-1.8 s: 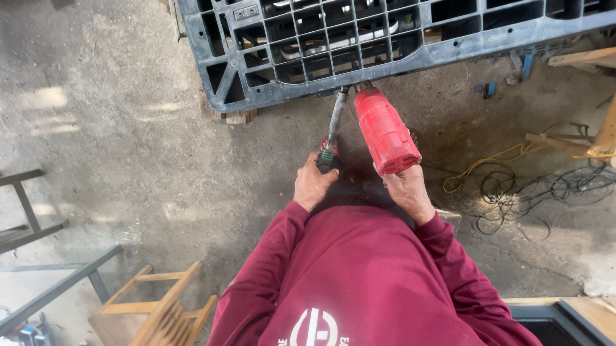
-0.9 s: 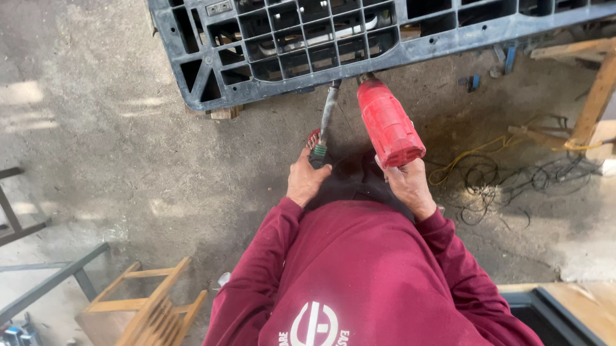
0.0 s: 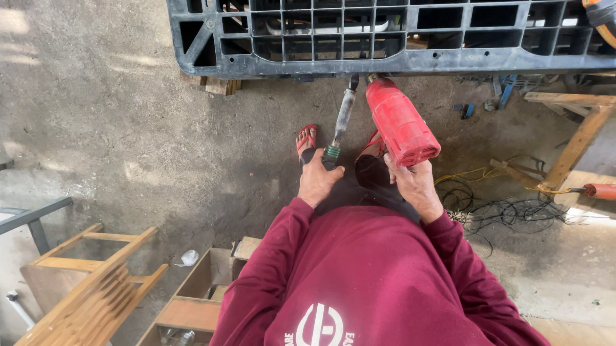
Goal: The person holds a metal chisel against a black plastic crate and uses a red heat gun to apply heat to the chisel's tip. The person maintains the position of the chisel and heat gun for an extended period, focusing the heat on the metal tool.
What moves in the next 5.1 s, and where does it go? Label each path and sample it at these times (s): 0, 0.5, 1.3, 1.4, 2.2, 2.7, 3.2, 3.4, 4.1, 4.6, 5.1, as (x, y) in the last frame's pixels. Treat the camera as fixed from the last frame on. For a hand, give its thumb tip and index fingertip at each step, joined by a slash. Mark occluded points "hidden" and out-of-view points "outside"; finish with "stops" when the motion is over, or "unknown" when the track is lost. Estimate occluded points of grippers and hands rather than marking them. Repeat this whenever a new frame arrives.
red heat gun: (400, 122) (406, 122) (406, 124) (406, 124) (398, 123) (391, 115) (382, 116) (381, 115) (384, 127) (380, 135) (381, 145)
metal chisel with green and black handle: (341, 124) (342, 124) (343, 124) (342, 124) (331, 125) (328, 126) (327, 124) (325, 125) (329, 124) (332, 123) (335, 128)
left hand: (342, 169)/(325, 152) (342, 169)/(325, 152) (342, 169)/(326, 152) (342, 169)/(325, 151) (335, 170)/(318, 155) (335, 171)/(317, 155) (335, 171)/(316, 155) (335, 171)/(315, 156) (335, 167)/(315, 151) (335, 168)/(316, 151) (334, 165)/(316, 143)
right hand: (389, 158)/(389, 157) (393, 156)/(393, 154) (390, 159)/(392, 156) (391, 159)/(392, 156) (385, 158)/(386, 154) (383, 151)/(386, 154) (378, 153)/(381, 156) (378, 152)/(381, 154) (382, 161)/(385, 160) (379, 170)/(381, 159) (375, 175)/(381, 156)

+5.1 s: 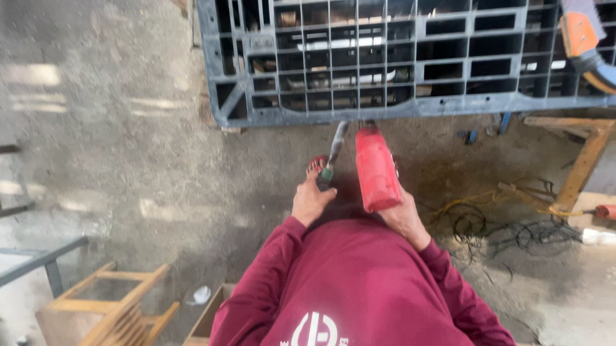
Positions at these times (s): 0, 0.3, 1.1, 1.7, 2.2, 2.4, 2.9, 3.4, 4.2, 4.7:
red heat gun: (377, 169) (373, 169) (372, 169) (374, 170) (374, 169) (376, 169) (378, 163) (395, 157) stops
right hand: (373, 198)/(378, 179) (369, 198)/(374, 178) (372, 199)/(377, 179) (373, 197)/(378, 180) (373, 198)/(378, 180) (376, 197)/(381, 175) (372, 196)/(376, 181) (383, 190)/(383, 189) (390, 191)/(386, 186) (387, 192)/(384, 187)

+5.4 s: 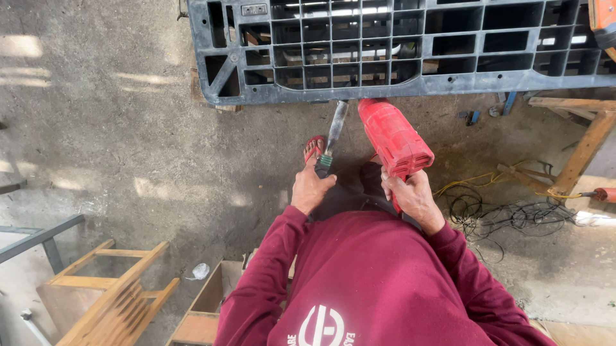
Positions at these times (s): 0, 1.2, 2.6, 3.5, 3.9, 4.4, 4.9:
red heat gun: (396, 138) (395, 137) (368, 145) (369, 146) (372, 146) (378, 145) (381, 144)
right hand: (386, 178)/(385, 175) (386, 177)/(384, 173) (373, 182)/(376, 148) (376, 184)/(379, 152) (377, 183)/(378, 158) (380, 182)/(380, 163) (381, 179)/(383, 159)

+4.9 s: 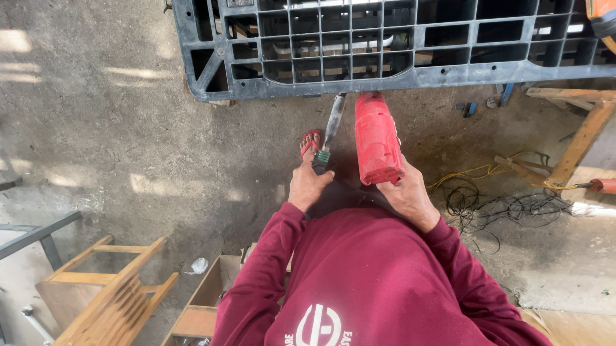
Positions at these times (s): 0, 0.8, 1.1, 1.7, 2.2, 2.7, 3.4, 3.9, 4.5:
red heat gun: (378, 139) (380, 139) (380, 135) (398, 119) (394, 116) (390, 116) (382, 121) (380, 124) (377, 129)
right hand: (378, 175)/(380, 155) (378, 175)/(379, 161) (380, 172)/(378, 164) (393, 157)/(392, 158) (393, 154)/(391, 155) (393, 156)/(391, 155) (389, 159)/(388, 161) (391, 163)/(390, 160) (386, 166)/(383, 159)

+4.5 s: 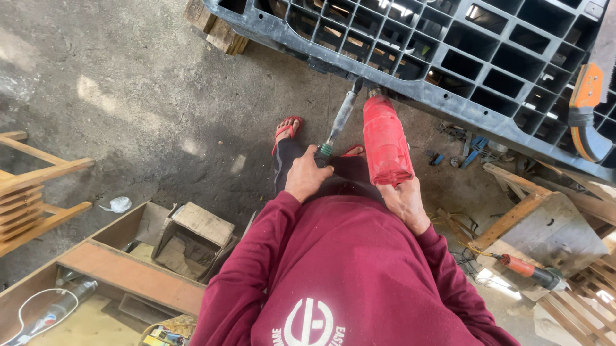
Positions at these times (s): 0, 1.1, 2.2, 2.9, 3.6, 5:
red heat gun: (387, 141) (379, 156) (375, 155) (376, 158) (380, 158) (412, 165)
left hand: (331, 169)/(316, 149) (322, 164)/(311, 139) (320, 163)/(311, 141) (320, 162)/(311, 142) stops
right hand: (379, 178)/(379, 171) (359, 190)/(364, 181) (353, 187)/(365, 175) (352, 189)/(364, 177) (354, 189)/(364, 181) (378, 185)/(379, 182)

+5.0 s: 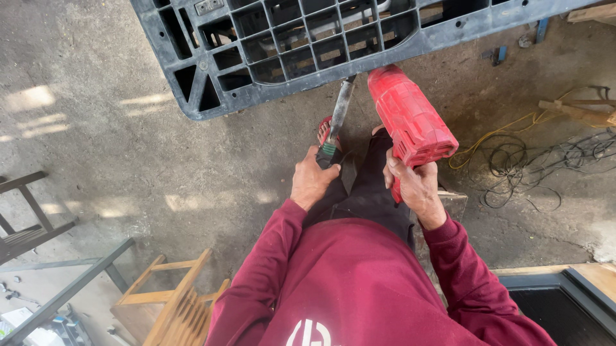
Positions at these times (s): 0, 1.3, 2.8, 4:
red heat gun: (410, 117) (432, 114) (406, 115) (406, 120)
right hand: (391, 158)/(390, 155) (408, 153)/(406, 148) (390, 157)/(387, 154) (389, 163)/(388, 160)

